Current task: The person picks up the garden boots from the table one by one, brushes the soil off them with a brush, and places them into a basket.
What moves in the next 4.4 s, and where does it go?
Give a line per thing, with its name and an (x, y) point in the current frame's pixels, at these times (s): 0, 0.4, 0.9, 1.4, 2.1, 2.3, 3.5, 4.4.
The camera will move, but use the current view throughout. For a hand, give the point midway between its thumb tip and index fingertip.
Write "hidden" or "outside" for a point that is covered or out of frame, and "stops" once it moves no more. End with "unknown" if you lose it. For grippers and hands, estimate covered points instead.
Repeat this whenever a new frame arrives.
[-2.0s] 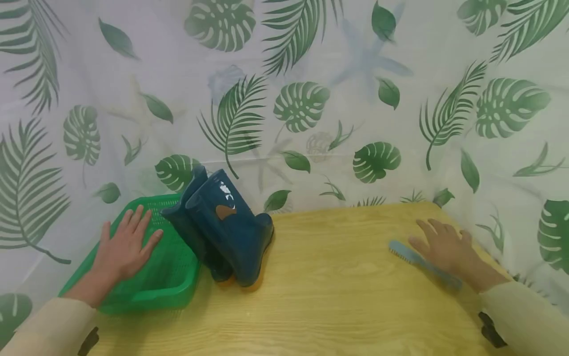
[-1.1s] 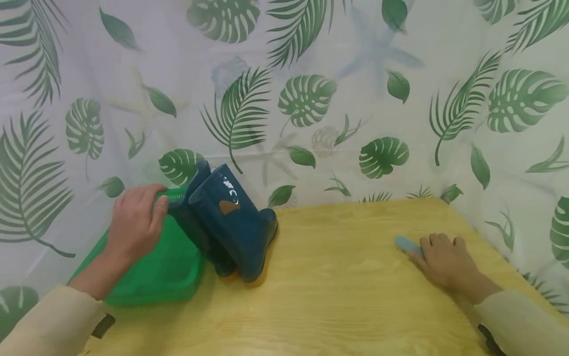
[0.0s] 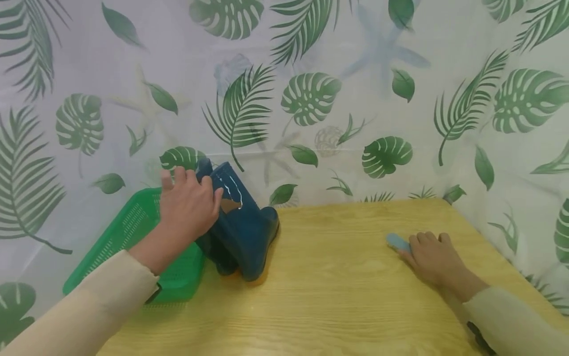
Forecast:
dark blue rubber boot with orange sole: (239, 223) (239, 223) (247, 230) (247, 229) (249, 230) (249, 228) (274, 232) (336, 247)
dark blue rubber boot with orange sole: (211, 244) (211, 244) (211, 244) (211, 244) (213, 233) (209, 232) (222, 237) (250, 246)
light blue scrubbing brush: (403, 245) (403, 245) (403, 245) (403, 245) (403, 245) (403, 245) (403, 245) (383, 243)
left hand: (225, 192) (239, 187) (253, 183) (253, 186) (253, 179) (258, 179) (300, 182) (316, 193)
right hand: (407, 244) (402, 244) (400, 246) (399, 245) (397, 245) (395, 244) (391, 243) (400, 244)

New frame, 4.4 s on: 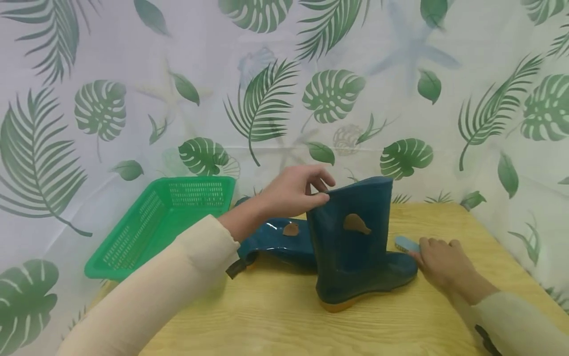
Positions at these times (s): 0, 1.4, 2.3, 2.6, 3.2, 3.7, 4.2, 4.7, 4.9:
dark blue rubber boot with orange sole: (356, 247) (329, 245) (369, 238) (375, 238) (321, 245) (310, 248) stops
light blue scrubbing brush: (412, 246) (398, 228) (405, 219) (417, 217) (397, 229) (375, 246) (371, 232) (370, 226) (370, 232)
left hand: (337, 191) (294, 203) (367, 194) (366, 185) (280, 210) (270, 219) (271, 222) (274, 227) (274, 227)
right hand: (415, 247) (401, 229) (410, 222) (420, 219) (400, 228) (382, 241) (375, 229) stops

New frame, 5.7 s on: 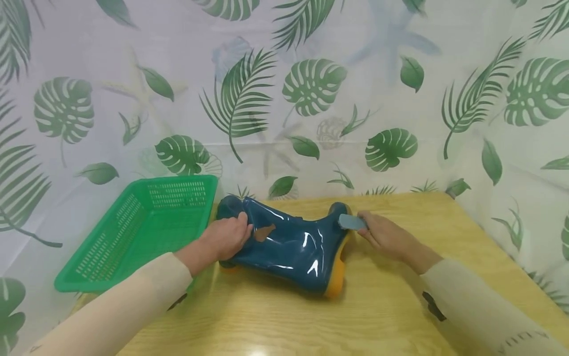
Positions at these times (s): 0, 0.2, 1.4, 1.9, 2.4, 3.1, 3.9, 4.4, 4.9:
light blue scrubbing brush: (356, 223) (357, 216) (351, 215) (346, 211) (347, 215) (347, 209) (350, 208) (351, 217) (356, 205)
left hand: (259, 226) (260, 226) (261, 227) (258, 233) (252, 234) stops
right hand: (360, 218) (361, 216) (358, 214) (355, 211) (354, 212) (355, 209) (356, 207) (357, 213) (361, 201)

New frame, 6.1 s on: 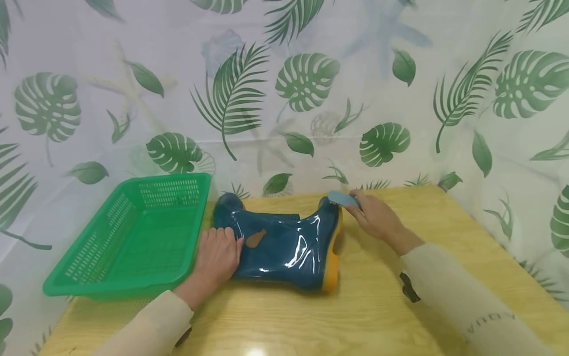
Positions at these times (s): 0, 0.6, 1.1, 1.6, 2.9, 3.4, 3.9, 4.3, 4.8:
light blue scrubbing brush: (346, 200) (346, 190) (342, 189) (343, 192) (347, 193) (341, 200) (276, 225) (274, 231) (277, 228)
right hand: (351, 197) (351, 191) (347, 189) (348, 191) (354, 191) (346, 196) (289, 219) (286, 224) (288, 224)

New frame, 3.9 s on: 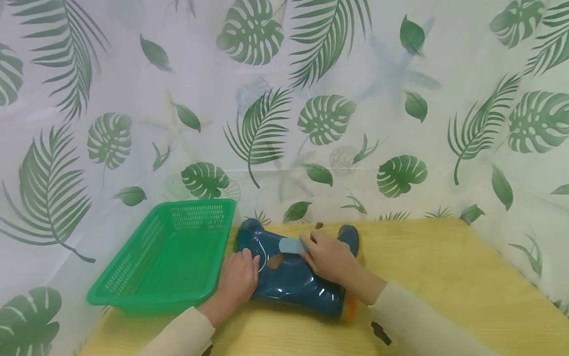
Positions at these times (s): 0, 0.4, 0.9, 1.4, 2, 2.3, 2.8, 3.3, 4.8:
light blue scrubbing brush: (295, 247) (293, 254) (297, 250) (296, 251) (296, 256) (293, 255) (293, 255) (289, 262) (291, 254)
right hand: (308, 242) (305, 247) (307, 247) (305, 249) (307, 254) (305, 253) stops

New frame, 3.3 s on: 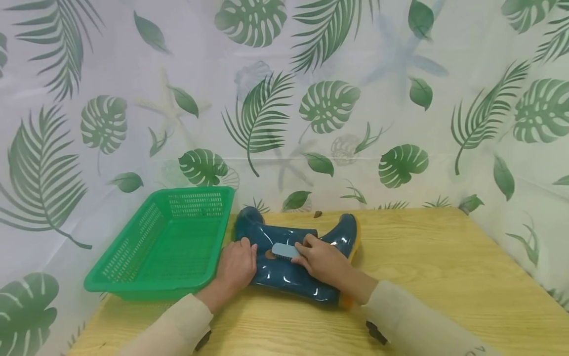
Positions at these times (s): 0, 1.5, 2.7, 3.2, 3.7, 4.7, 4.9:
dark blue rubber boot with orange sole: (298, 274) (298, 273) (298, 272) (297, 273) (297, 277) (308, 259) (308, 260)
light blue scrubbing brush: (289, 252) (291, 245) (285, 245) (285, 246) (278, 262) (329, 216) (317, 232)
left hand: (263, 243) (264, 243) (264, 243) (263, 244) (264, 244) (273, 231) (272, 231)
right hand: (302, 246) (301, 243) (299, 245) (296, 245) (292, 255) (336, 218) (328, 228)

